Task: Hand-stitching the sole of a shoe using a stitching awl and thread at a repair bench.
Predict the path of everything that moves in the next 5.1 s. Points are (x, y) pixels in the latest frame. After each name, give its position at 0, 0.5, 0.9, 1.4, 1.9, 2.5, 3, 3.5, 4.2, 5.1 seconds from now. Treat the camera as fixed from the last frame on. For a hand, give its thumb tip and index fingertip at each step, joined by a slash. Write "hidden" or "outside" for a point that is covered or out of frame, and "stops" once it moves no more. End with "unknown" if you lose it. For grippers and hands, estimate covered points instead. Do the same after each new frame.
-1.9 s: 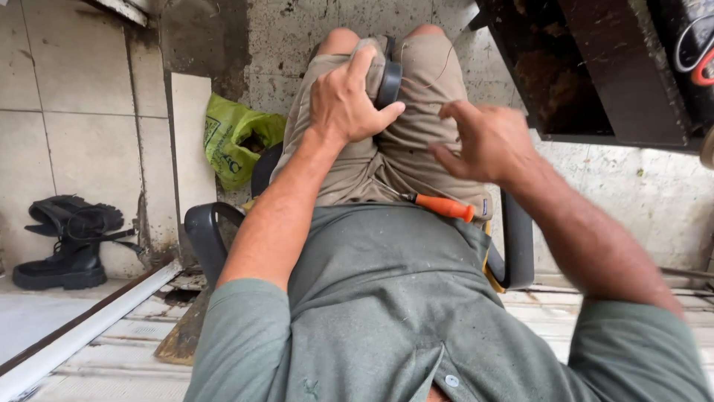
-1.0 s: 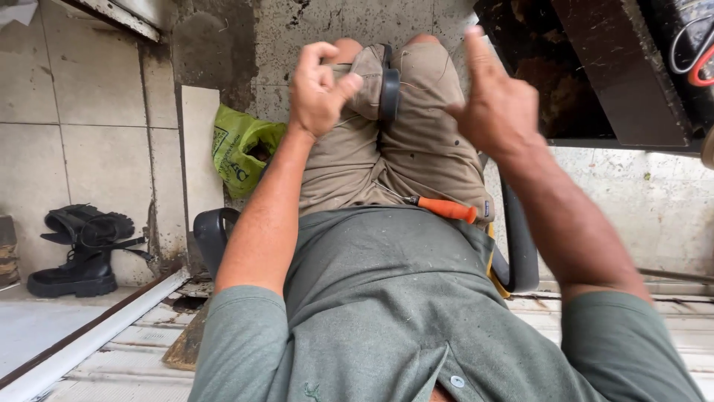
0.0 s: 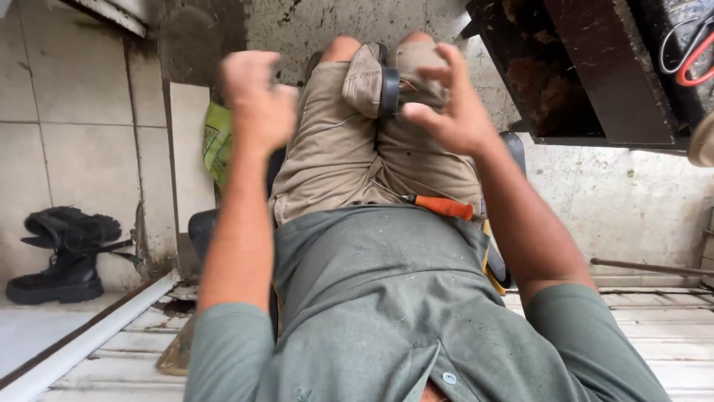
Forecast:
orange-handled stitching awl: (437, 205) (437, 205) (437, 205) (437, 205) (450, 196) (426, 138) (428, 142) (439, 137) (443, 128) (424, 118)
thin orange-brown stitching thread: (408, 85) (344, 99) (314, 116) (363, 108) (407, 101) stops
left hand: (283, 92)/(272, 60) (309, 81)/(323, 108) (253, 107)/(262, 144) (300, 111)/(253, 60) (387, 99)/(367, 49) (344, 106)/(326, 68) (346, 106)/(329, 68) (355, 113)/(338, 80) (368, 122)/(356, 91) (366, 121)/(356, 91)
right hand: (410, 106)/(443, 47) (380, 100)/(428, 74) (379, 104)/(424, 90) (440, 160)/(462, 148) (457, 213)/(453, 196) (430, 152)/(424, 134) (431, 154)/(424, 135) (447, 148)/(437, 128) (451, 137)/(443, 125) (433, 130)/(429, 126)

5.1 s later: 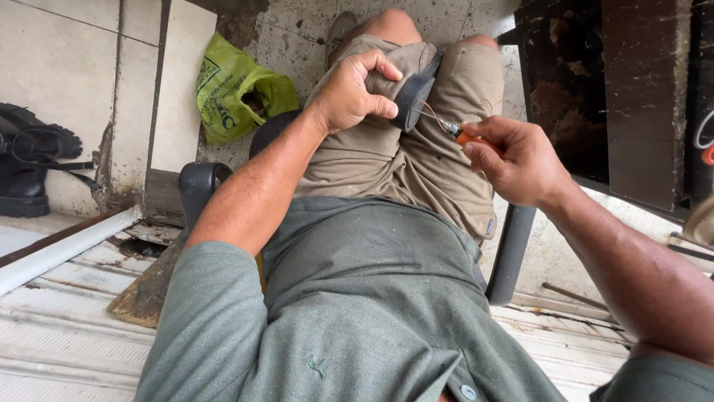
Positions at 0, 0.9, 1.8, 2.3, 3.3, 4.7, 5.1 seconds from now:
grey-beige shoe with black sole: (408, 85) (377, 156) (381, 151) (397, 146) (461, 68) (462, 76) (447, 67)
orange-handled stitching awl: (464, 137) (430, 211) (420, 203) hidden hidden (587, 126) (562, 132)
left hand: (397, 120)/(396, 86) (379, 187)/(370, 144) (380, 182)/(380, 143) (410, 172)/(396, 127) (355, 62)/(351, 67) (480, 93)/(471, 86) (459, 95)/(437, 79)
right hand: (468, 151)/(463, 145) (439, 219)/(425, 206) (421, 211)/(411, 199) (418, 180)/(423, 176) (501, 86)/(508, 82) (497, 80)/(485, 80) (483, 84)/(482, 85)

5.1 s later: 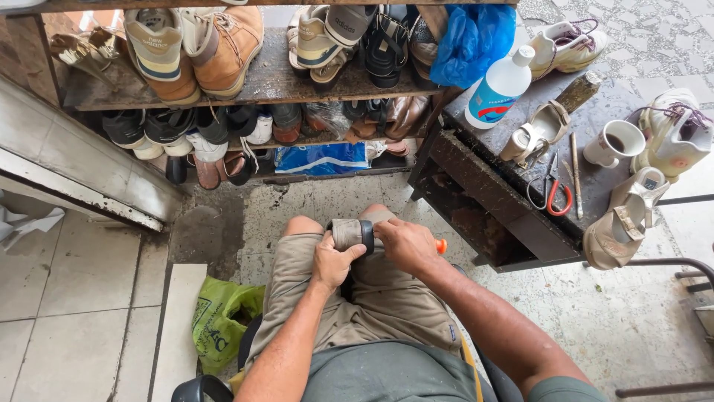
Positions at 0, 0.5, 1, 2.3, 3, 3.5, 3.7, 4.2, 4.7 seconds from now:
grey-beige shoe with black sole: (353, 234) (353, 235) (363, 236) (353, 240) (346, 240) (348, 239) (347, 240) (335, 250) (335, 250)
orange-handled stitching awl: (422, 242) (438, 237) (455, 232) (389, 329) stops
thin orange-brown stitching thread: hidden hidden hidden (361, 242) (352, 239) (352, 239) (352, 239) (352, 241) (431, 228)
left hand: (370, 247)/(353, 243) (368, 254)/(344, 247) (370, 254)/(343, 244) (369, 255)/(351, 221) (360, 252)/(339, 230) (359, 251)/(337, 230) (359, 252)/(337, 230) (301, 239)/(293, 230) (186, 280)/(170, 271)
right hand: (379, 235)/(381, 236) (370, 246)/(383, 242) (393, 248)/(422, 238) (379, 232)/(384, 230) (399, 290)/(405, 287) (411, 311)/(420, 300) (401, 324)/(405, 302) (371, 244)/(369, 218) unknown

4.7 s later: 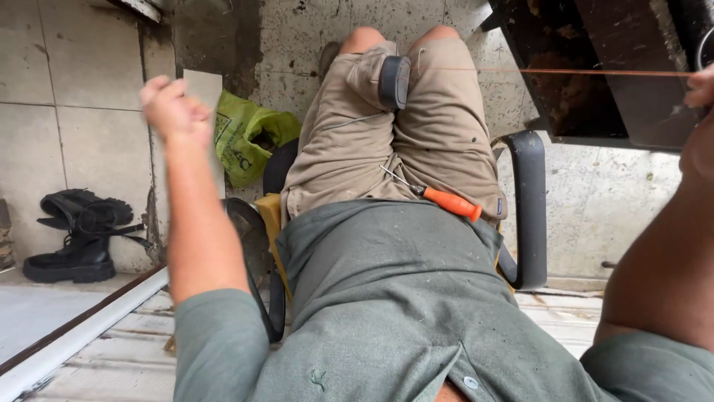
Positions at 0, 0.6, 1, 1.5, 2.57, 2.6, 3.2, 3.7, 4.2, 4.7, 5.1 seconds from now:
grey-beige shoe with black sole: (382, 78) (378, 76) (378, 80) (390, 76) (372, 88) (372, 88) (377, 95) (382, 101) (382, 102) (379, 98) (385, 101)
orange-handled stitching awl: (445, 200) (445, 200) (445, 200) (439, 202) (445, 148) (445, 148) (462, 143) (462, 142) (453, 138) (446, 135) (454, 133)
thin orange-brown stitching thread: (535, 71) (195, 131) (154, 159) (429, 69) stops
left hand: (193, 91)/(171, 76) (111, 114)/(89, 119) (30, 161)/(7, 162) (376, 111)/(336, 41) (362, 104)/(348, 52) (362, 104)/(348, 52) (375, 115)/(366, 68) (383, 122)/(379, 82) (381, 120)/(379, 84) (378, 119)/(376, 85) (383, 122)/(382, 85)

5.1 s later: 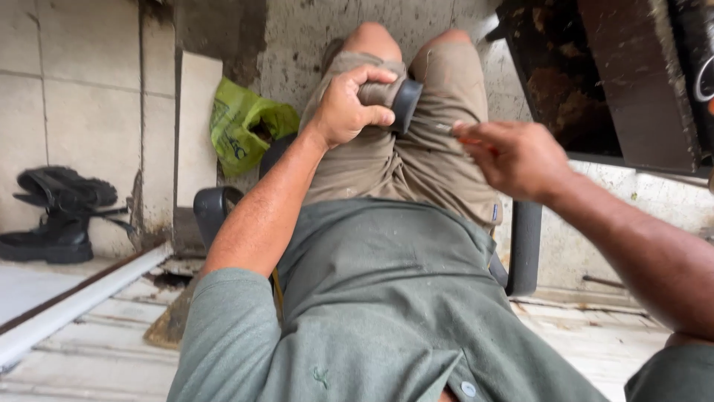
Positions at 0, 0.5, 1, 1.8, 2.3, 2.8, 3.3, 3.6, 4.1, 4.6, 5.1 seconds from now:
grey-beige shoe with black sole: (393, 100) (409, 96) (402, 105) (402, 103) (401, 98) (401, 99) (402, 95) (402, 97) (405, 96) (406, 90) (430, 58)
orange-handled stitching awl: (464, 136) (475, 138) (462, 143) (462, 137) (458, 130) (454, 137) (453, 118) (453, 129) (441, 129) (459, 128) (538, 96)
left hand: (389, 121)/(392, 84) (411, 121)/(409, 83) (413, 118)/(411, 81) (406, 115)/(412, 79) (404, 111)/(409, 78) (403, 111)/(409, 79) (404, 110)/(411, 80) (405, 110)/(412, 80) (411, 112)/(417, 80) (420, 114)/(403, 64) (447, 76)/(409, 38)
right hand: (462, 147)/(452, 135) (484, 148)/(474, 134) (465, 154)/(454, 143) (462, 145)/(450, 133) (460, 139)/(449, 130) (458, 139)/(446, 129) (464, 131)/(444, 120) (458, 137)/(444, 125) (446, 139)/(440, 125) (456, 139)/(449, 118) (462, 79)/(469, 79)

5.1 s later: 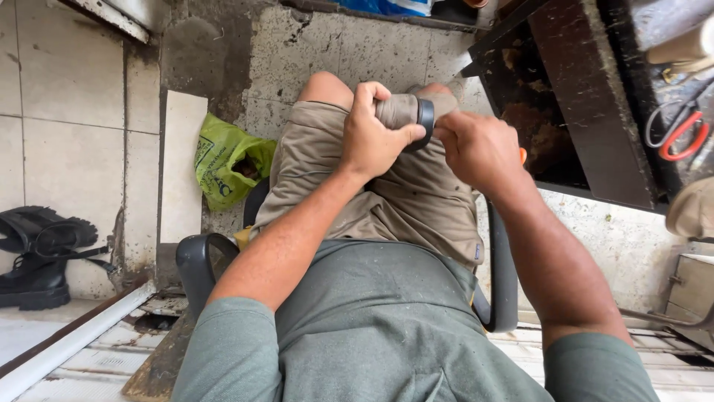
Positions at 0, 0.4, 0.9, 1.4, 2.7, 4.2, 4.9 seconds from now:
grey-beige shoe with black sole: (405, 116) (419, 122) (419, 123) (412, 125) (420, 123) (424, 121) (389, 125)
orange-handled stitching awl: (504, 151) (516, 161) (520, 160) hidden (513, 153) (536, 152) (413, 233)
left hand: (421, 134)/(384, 98) (429, 129)/(391, 93) (427, 134)/(398, 88) (330, 123)/(332, 122) (432, 136)/(426, 127) (431, 144)/(403, 126) (329, 132)/(328, 123)
right hand: (435, 134)/(442, 133) (450, 139)/(443, 134) (452, 134)/(441, 133) (458, 136)/(448, 126) (450, 125)/(443, 124) (455, 149)/(494, 143) (410, 215)/(422, 193)

